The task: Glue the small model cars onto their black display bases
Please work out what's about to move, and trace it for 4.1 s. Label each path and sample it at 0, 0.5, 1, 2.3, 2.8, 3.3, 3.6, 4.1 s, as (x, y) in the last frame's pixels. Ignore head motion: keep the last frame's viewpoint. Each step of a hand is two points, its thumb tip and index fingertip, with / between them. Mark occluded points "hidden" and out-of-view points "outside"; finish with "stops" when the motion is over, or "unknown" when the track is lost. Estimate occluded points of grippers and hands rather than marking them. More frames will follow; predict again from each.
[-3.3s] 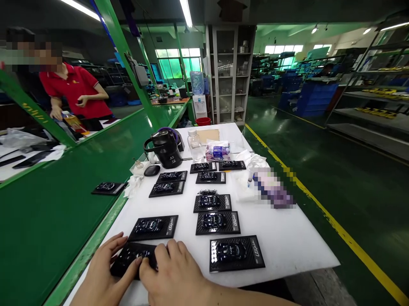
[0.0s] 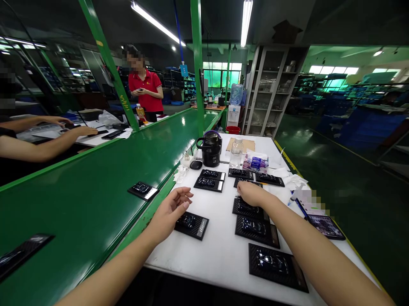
left hand: (189, 201)/(191, 192) (208, 232)/(210, 229) outside unknown
right hand: (238, 194)/(239, 191) (221, 240)/(213, 245) outside (234, 195)/(237, 193) (232, 195)/(234, 191) (235, 216)/(234, 220) (221, 249)/(217, 250) (218, 247)/(209, 241)

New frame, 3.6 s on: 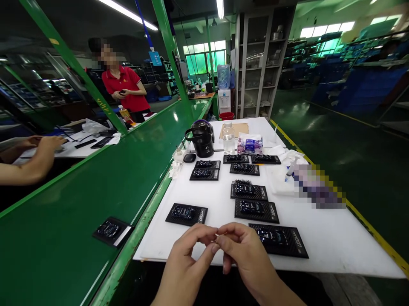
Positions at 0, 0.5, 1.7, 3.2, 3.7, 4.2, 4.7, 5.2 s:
model car on black display base: (187, 214) (187, 214) (187, 214) (187, 217) (187, 228) (186, 225) (182, 225) (181, 225)
left hand: (216, 240)/(221, 238) (213, 243)/(218, 240) (196, 246)/(204, 246) (174, 228)/(176, 231) (181, 229)/(186, 229) (182, 229)/(185, 233) (181, 225)/(177, 214) (181, 226)/(175, 214)
right hand: (215, 236)/(213, 237) (211, 235)/(206, 229) (212, 250)/(199, 238) (200, 232)/(199, 214) (198, 247)/(192, 223) (195, 246)/(187, 229) stops

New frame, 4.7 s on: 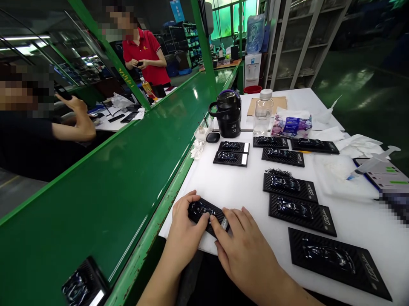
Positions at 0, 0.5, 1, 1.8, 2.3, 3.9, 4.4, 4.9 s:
model car on black display base: (206, 213) (205, 213) (206, 214) (207, 217) (207, 220) outside outside hidden
model car on black display base: (84, 287) (84, 287) (84, 287) (84, 287) (84, 287) (84, 287) hidden outside
left hand: (204, 212)/(199, 198) (204, 212)/(198, 198) (205, 212)/(199, 195) (206, 213)/(200, 193) (204, 211)/(198, 190) outside outside/(38, 304) unknown

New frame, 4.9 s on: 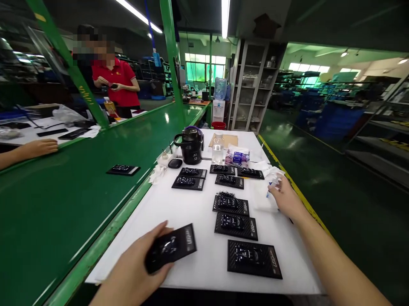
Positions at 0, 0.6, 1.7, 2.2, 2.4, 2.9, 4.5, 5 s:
model car on black display base: outside (194, 265) (190, 280) (191, 279) (193, 277) (184, 216) (188, 187) (188, 187)
model car on black display base: (123, 170) (123, 170) (123, 170) (123, 170) (123, 170) (123, 170) (85, 209) (79, 210)
glue syringe with blue tip: (273, 184) (253, 235) (234, 246) (235, 244) (232, 241) (280, 183) hidden (309, 191)
right hand: (267, 185)/(274, 175) (297, 221)/(262, 264) (258, 226)/(246, 274) (254, 224)/(246, 270) (249, 226)/(240, 271) (276, 177)/(274, 182) unknown

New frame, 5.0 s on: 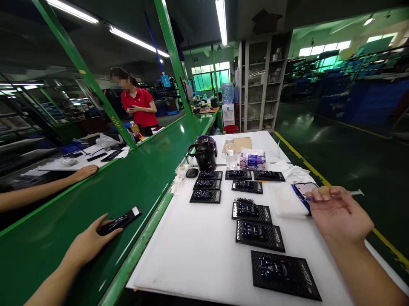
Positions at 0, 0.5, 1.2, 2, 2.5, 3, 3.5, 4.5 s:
model car on black display base: (120, 221) (261, 274) (257, 283) (252, 278) (237, 257) (197, 217) (199, 208) (199, 208)
model car on black display base: (282, 273) (282, 273) (282, 273) (282, 273) (282, 273) (282, 273) (282, 273) (216, 251)
glue syringe with blue tip: (342, 195) (386, 241) (377, 271) (365, 270) (290, 252) (294, 184) stops
left hand: (117, 220)/(113, 213) (237, 283)/(237, 217) (232, 292)/(233, 223) (234, 286)/(236, 223) (227, 269)/(230, 218) (191, 221)/(196, 202) (226, 246)/(236, 216) (195, 262)/(202, 233)
right hand: (341, 190)/(335, 195) outside/(394, 294) outside/(369, 300) outside/(361, 300) (316, 266)/(281, 283) (289, 171)/(286, 181) (301, 187)/(300, 185) (256, 195)/(252, 197)

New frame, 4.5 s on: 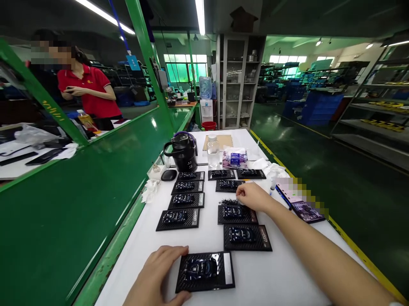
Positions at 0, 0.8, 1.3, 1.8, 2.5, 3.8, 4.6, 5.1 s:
model car on black display base: (204, 270) (211, 268) (211, 268) (211, 268) (211, 268) (203, 278) (193, 281) (189, 280)
left hand: (177, 286)/(185, 249) (168, 271)/(172, 245) unknown
right hand: (241, 196)/(237, 198) (250, 198)/(249, 198) outside outside/(227, 303) outside (220, 299)/(208, 267) outside/(195, 281) outside/(195, 284)

